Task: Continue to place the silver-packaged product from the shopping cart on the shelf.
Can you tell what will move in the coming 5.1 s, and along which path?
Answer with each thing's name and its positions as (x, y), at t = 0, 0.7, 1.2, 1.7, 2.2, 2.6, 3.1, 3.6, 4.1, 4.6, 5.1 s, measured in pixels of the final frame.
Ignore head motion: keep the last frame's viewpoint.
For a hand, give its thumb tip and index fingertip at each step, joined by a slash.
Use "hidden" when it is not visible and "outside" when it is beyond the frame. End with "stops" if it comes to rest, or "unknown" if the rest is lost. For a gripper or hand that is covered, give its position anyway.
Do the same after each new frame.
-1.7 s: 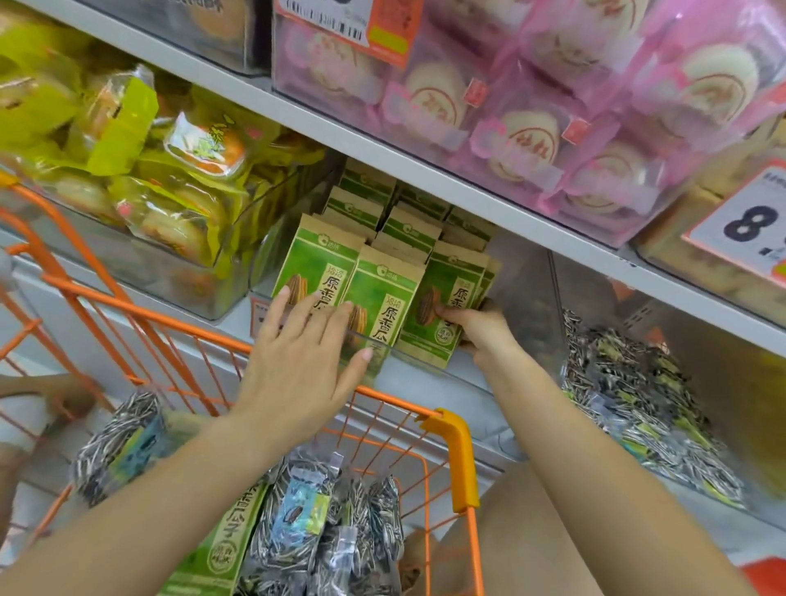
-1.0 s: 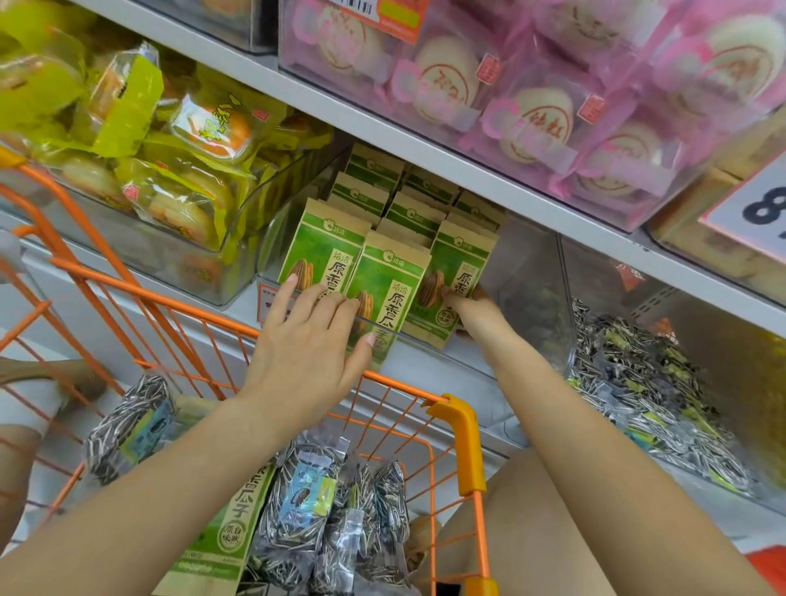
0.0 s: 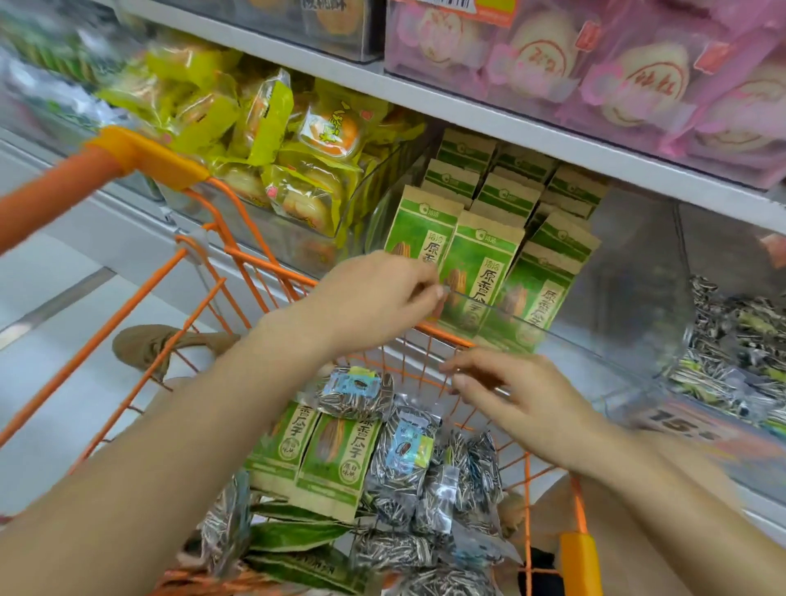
clear silver sunflower seed bag: (354, 388) (360, 396) (372, 389) (384, 370) (436, 301) (422, 285) (426, 300) (529, 286) outside (729, 268) (723, 264)
clear silver sunflower seed bag: hidden hidden (259, 407) (277, 413) (321, 387) (361, 326) (387, 324) (523, 292) outside (718, 273) (709, 273)
left hand: (444, 281)/(429, 295) (350, 433)/(336, 367) (343, 407)/(377, 332) (305, 367)/(288, 343) (321, 375)/(333, 331) (358, 303)/(360, 264) (400, 298)/(377, 247) (552, 200)/(537, 161) (683, 325)/(628, 294) (678, 334)/(622, 314) (682, 331)/(637, 327)
right hand: (451, 371)/(432, 365) (386, 386)/(373, 368) (379, 409)/(371, 358) (377, 396)/(391, 344) (430, 324)/(457, 264) (435, 305)/(452, 263) (442, 326)/(429, 273) (531, 317)/(541, 260) outside (714, 293)/(740, 240) (725, 282)/(776, 256)

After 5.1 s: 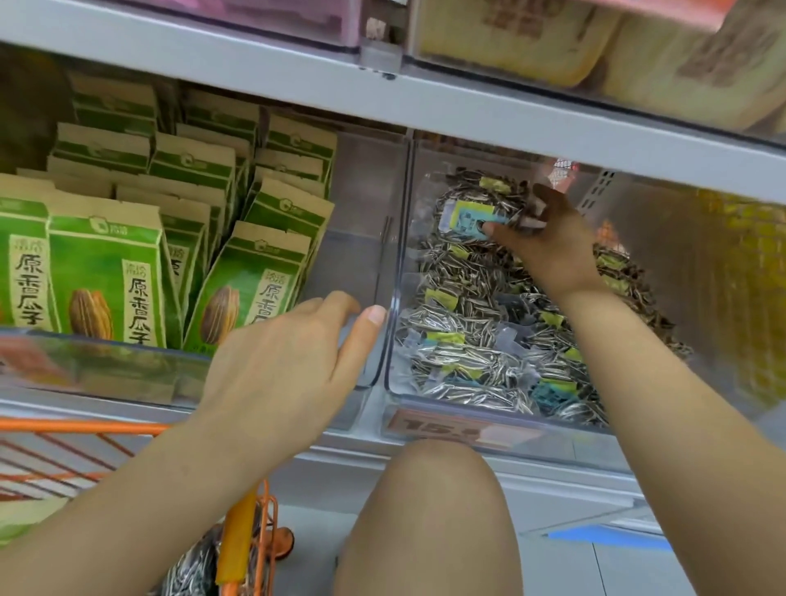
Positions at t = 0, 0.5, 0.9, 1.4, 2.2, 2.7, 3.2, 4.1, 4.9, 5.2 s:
clear silver sunflower seed bag: (481, 203) (477, 199) (463, 200) (463, 200) hidden hidden hidden hidden hidden hidden
left hand: (374, 308)/(367, 308) (374, 303)/(362, 307) (125, 384)/(173, 371) outside outside outside outside unknown
right hand: (482, 223)/(527, 183) (483, 218)/(556, 171) (353, 343)/(329, 327) (99, 539)/(47, 537) outside outside outside outside outside outside

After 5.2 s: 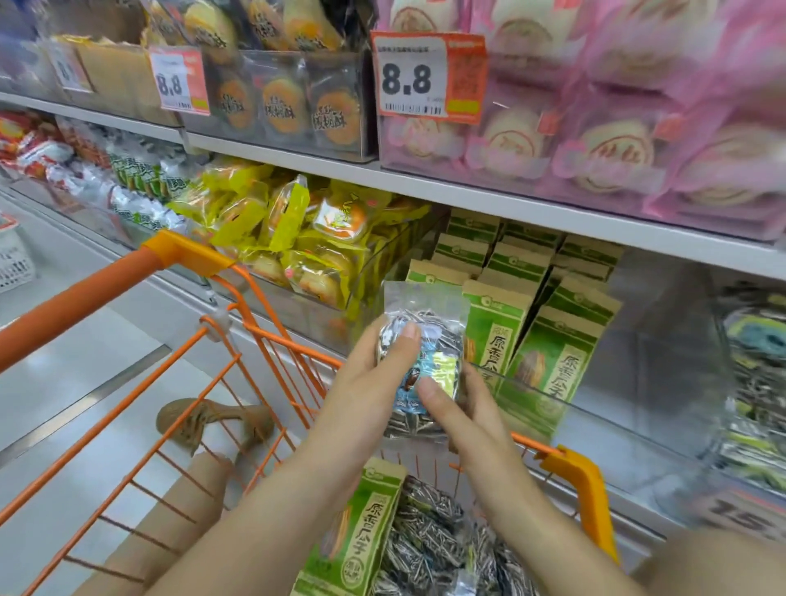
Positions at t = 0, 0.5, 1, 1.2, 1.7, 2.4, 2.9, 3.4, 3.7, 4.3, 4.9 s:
clear silver sunflower seed bag: (432, 366) (712, 381) outside outside outside outside outside hidden hidden hidden hidden
clear silver sunflower seed bag: (420, 369) (703, 385) outside (782, 381) (775, 382) outside stops
clear silver sunflower seed bag: outside outside outside outside outside outside outside outside (412, 573) (377, 453) (373, 443)
clear silver sunflower seed bag: hidden hidden hidden hidden hidden hidden (484, 584) (484, 584) (484, 584) (484, 584) outside
left hand: (418, 323)/(426, 305) (626, 308)/(596, 303) (650, 403)/(594, 434) (652, 400)/(603, 433) (642, 403)/(609, 433) (645, 409)/(620, 421) (463, 439)/(468, 442) (389, 490)/(387, 470) (407, 426)/(404, 447) (404, 424)/(387, 432) (400, 423)/(399, 400)
right hand: (405, 378)/(434, 339) (719, 410)/(681, 366) outside (783, 407)/outside outside outside (538, 475)/(516, 460) (447, 560)/(439, 562) (423, 501)/(417, 515) (424, 527)/(459, 509) (459, 528)/(481, 562)

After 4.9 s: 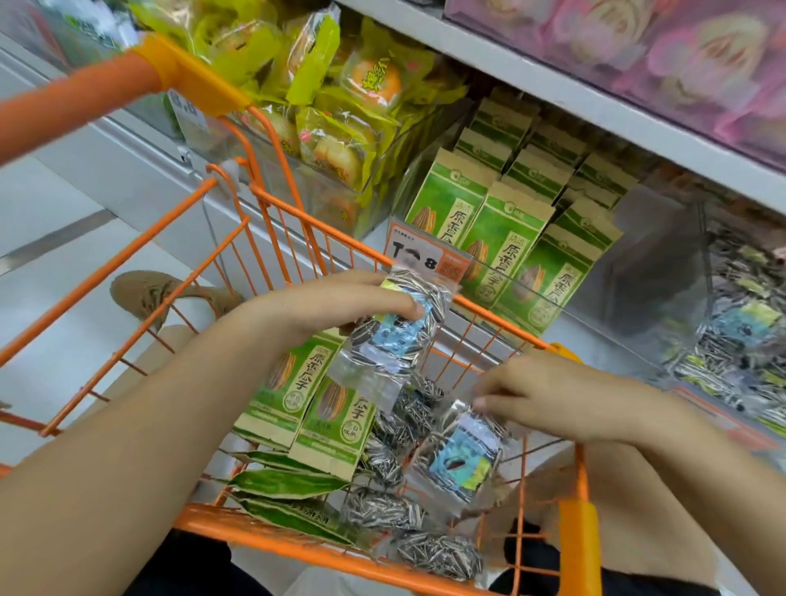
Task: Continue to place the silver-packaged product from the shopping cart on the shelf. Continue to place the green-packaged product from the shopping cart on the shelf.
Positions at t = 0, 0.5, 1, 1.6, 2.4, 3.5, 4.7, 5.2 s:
clear silver sunflower seed bag: (397, 326) (402, 240) (394, 238) (391, 225) (569, 283) (769, 342) (750, 340) (743, 335)
clear silver sunflower seed bag: (462, 455) (456, 365) (496, 286) (451, 249) (552, 294) (748, 358) (739, 357) (731, 352)
left hand: (428, 309)/(415, 292) (390, 229)/(384, 228) (369, 215)/(372, 215) (386, 246)/(388, 221) (585, 286)/(513, 243) (710, 336)/(639, 354) (723, 341)/(645, 353) (712, 340)/(643, 357)
right hand: (464, 402)/(482, 427) (495, 291)/(541, 328) (530, 205)/(518, 232) (491, 175)/(482, 206) (598, 245)/(595, 238) (760, 385)/outside (755, 373)/outside (720, 373)/(743, 318)

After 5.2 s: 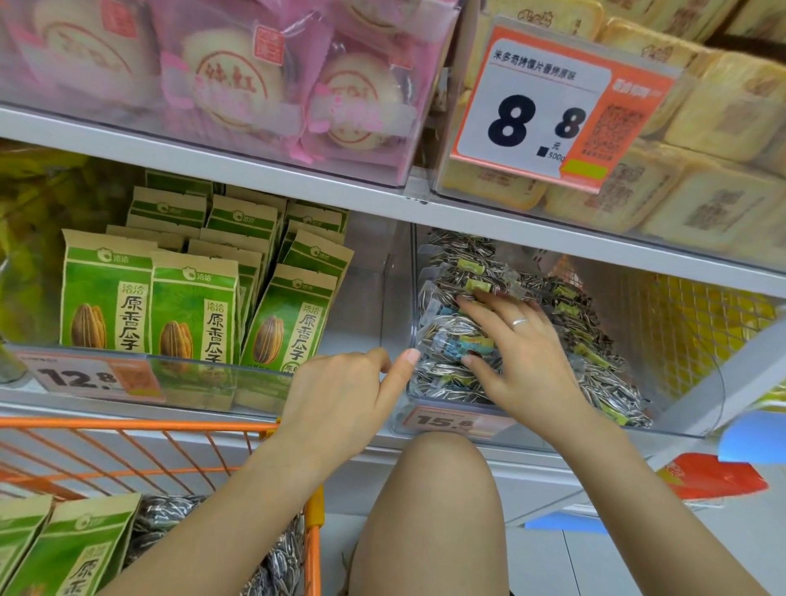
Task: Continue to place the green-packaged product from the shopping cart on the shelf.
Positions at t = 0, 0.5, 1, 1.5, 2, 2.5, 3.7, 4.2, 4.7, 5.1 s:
clear silver sunflower seed bag: (459, 324) (461, 326) (441, 353) hidden hidden hidden hidden hidden hidden hidden
clear silver sunflower seed bag: (459, 342) (462, 343) (444, 372) hidden hidden hidden hidden hidden hidden hidden
green sunflower seed packet: (76, 551) (76, 551) (76, 551) (76, 551) outside outside (85, 465) (319, 285) (291, 325) (288, 329)
green sunflower seed packet: (15, 535) (15, 535) (15, 535) (15, 535) outside outside (122, 456) (343, 283) (317, 309) (317, 313)
left hand: (413, 355)/(377, 389) (414, 357)/(379, 378) (268, 396)/(284, 394) outside (1, 580)/outside (1, 564)/outside (62, 366)/(74, 302) (145, 342)/(133, 317) (139, 355)/(142, 359) (139, 355)/(142, 363)
right hand: (466, 361)/(463, 302) (453, 357)/(467, 300) (340, 405)/(329, 399) outside/(112, 566) outside outside (77, 427)/(81, 419) (315, 264)/(337, 253) (284, 332)/(305, 316) (275, 350)/(295, 337)

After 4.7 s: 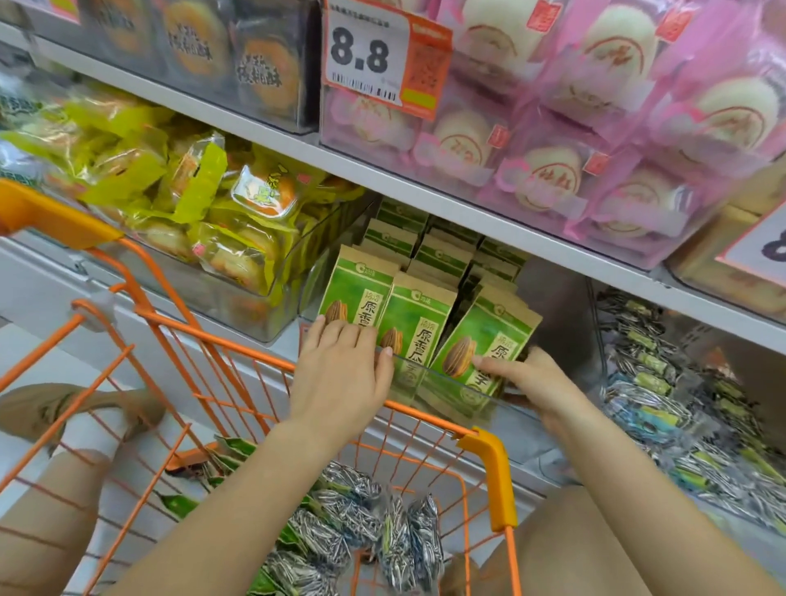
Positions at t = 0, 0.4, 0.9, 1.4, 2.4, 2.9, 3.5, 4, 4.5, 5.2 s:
green sunflower seed packet: (479, 354) (475, 356) (489, 347) (462, 360) (466, 359) stops
green sunflower seed packet: hidden hidden hidden hidden hidden (263, 508) (263, 508) (251, 519) (307, 502) (356, 428)
left hand: (384, 349)/(368, 351) (383, 349)/(367, 355) (382, 350)/(368, 353) (382, 350)/(367, 355) (385, 349)/(375, 351) (378, 354)/(378, 324) (202, 489)/(212, 474) (236, 487)/(220, 467) (291, 497)/(307, 457) (262, 554)/(275, 516)
right hand: (471, 358)/(481, 348) (459, 371)/(466, 364) (478, 356)/(492, 341) (467, 352)/(467, 340) (529, 319)/(525, 297) (496, 336)/(502, 302) (316, 550)/(318, 510) (303, 509)/(305, 509) (307, 389)/(319, 397) (353, 430)/(360, 401)

